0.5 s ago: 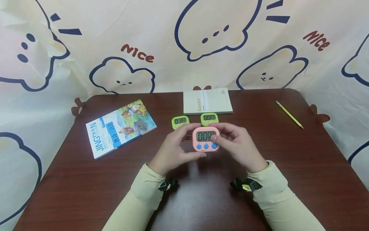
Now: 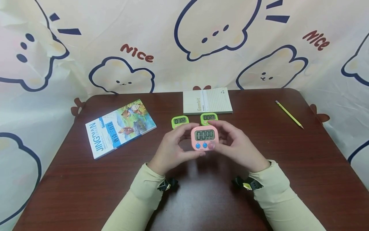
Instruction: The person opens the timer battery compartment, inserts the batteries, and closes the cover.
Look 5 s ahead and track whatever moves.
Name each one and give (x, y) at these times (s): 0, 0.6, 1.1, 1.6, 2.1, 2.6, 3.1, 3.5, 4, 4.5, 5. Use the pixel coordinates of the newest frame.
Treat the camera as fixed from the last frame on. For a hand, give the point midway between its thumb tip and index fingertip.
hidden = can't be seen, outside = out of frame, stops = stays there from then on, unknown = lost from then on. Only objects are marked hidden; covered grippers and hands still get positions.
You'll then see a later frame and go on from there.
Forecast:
pink digital timer with blue buttons: (205, 138) (204, 136) (214, 129) (236, 124) (244, 124) (243, 122) (243, 118) stops
left hand: (199, 140) (198, 137) (206, 131) (226, 126) (235, 126) (234, 124) (234, 119) stops
right hand: (203, 135) (204, 137) (215, 131) (237, 126) (246, 126) (244, 124) (243, 119) stops

